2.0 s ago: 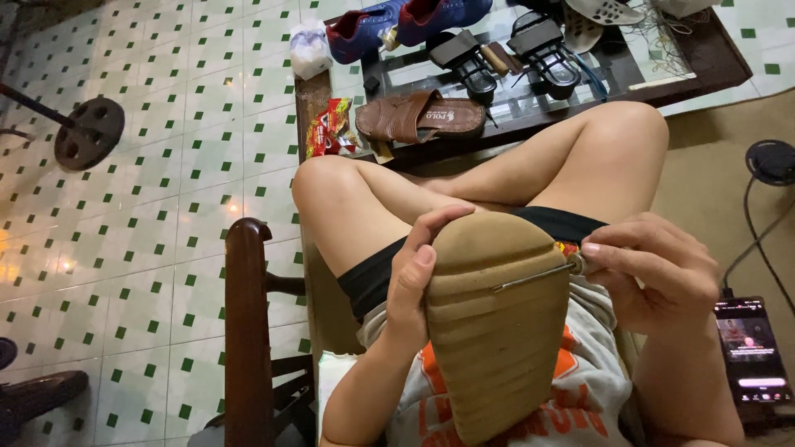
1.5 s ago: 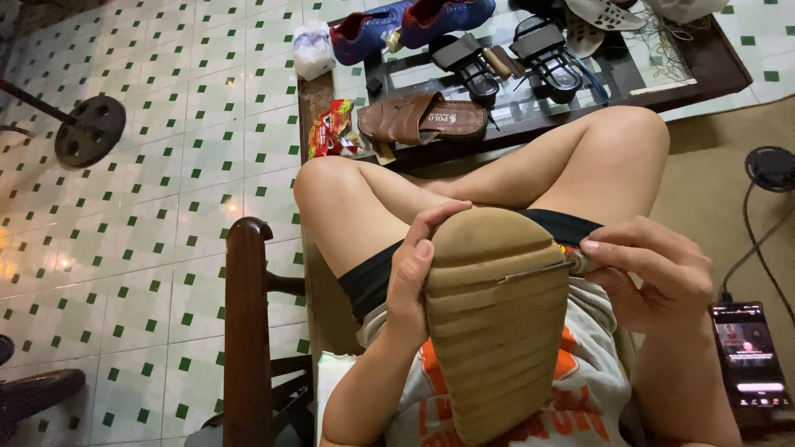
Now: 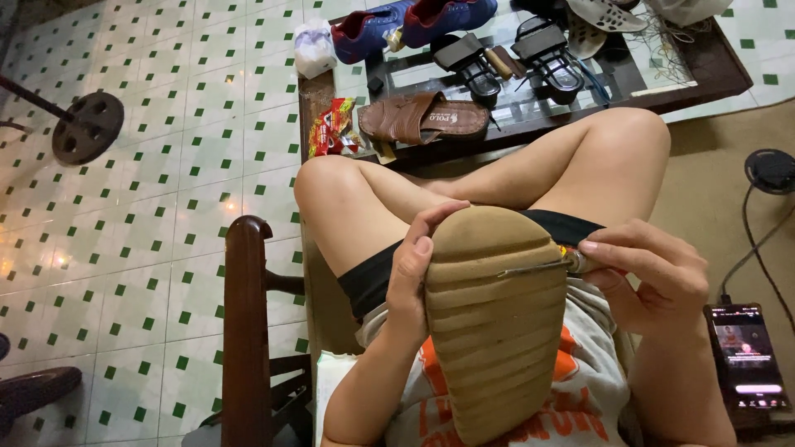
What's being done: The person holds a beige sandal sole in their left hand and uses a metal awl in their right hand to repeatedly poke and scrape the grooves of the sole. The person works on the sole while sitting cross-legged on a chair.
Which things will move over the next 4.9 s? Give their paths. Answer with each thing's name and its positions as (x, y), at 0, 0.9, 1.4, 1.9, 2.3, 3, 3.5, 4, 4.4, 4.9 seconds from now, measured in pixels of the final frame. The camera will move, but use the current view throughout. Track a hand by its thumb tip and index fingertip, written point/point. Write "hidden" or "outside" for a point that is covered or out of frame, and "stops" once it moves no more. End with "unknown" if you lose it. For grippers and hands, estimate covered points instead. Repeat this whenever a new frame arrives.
beige sandal with grooved sole: (494, 317) (498, 322) (482, 319) (475, 318) (474, 317) (472, 316) (478, 318) (485, 323) stops
metal awl: (564, 262) (569, 268) (565, 262) (562, 258) (562, 257) (564, 254) (566, 261) (577, 259) (600, 259) (599, 264)
left hand: (427, 246)/(464, 207) (425, 257)/(466, 213) (409, 251)/(447, 209) (400, 247)/(438, 208) (400, 247)/(438, 208) (395, 246)/(433, 206) (402, 246)/(441, 207) (410, 252)/(450, 210) (411, 265)/(448, 216) (412, 263)/(446, 214)
right hand: (587, 268)/(588, 249) (590, 271)/(591, 253) (586, 269)/(588, 248) (580, 268)/(584, 244) (579, 268)/(582, 243) (579, 269)/(581, 242) (581, 273)/(586, 247) (602, 254)/(599, 247) (628, 251)/(622, 247) (626, 252)/(624, 254)

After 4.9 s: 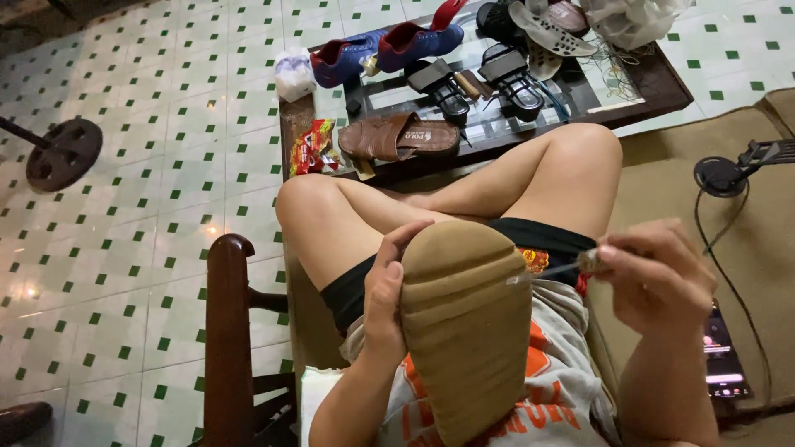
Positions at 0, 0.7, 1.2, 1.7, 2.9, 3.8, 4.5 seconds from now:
metal awl: (573, 266) (534, 288) (521, 292) (503, 307) (495, 317) (512, 332) (628, 248)
right hand: (597, 253)/(594, 256) (554, 287)/(554, 282) (544, 286)/(543, 282) (533, 290)/(530, 297) (529, 314)/(513, 306) (539, 340)/(532, 323) (659, 260)/(648, 248)

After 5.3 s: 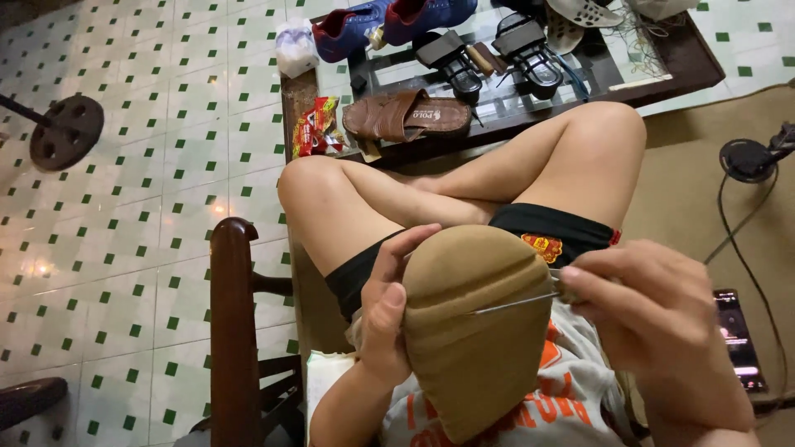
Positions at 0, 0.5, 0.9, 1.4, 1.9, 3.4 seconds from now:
beige sandal with grooved sole: (476, 328) (466, 328) (467, 330) (462, 333) (455, 291) (473, 305)
metal awl: (547, 296) (519, 298) (671, 223) (587, 339) (489, 307) (518, 299)
left hand: (399, 289)/(434, 228) (394, 285)/(428, 226) (397, 289)/(432, 228) (372, 296)/(412, 233) (384, 261)/(411, 205) (411, 291)/(436, 229)
right hand: (573, 292)/(567, 277) (559, 299)/(537, 279) (699, 239)/(692, 212) (591, 308)/(585, 306) (512, 297)/(500, 284) (525, 282)/(534, 297)

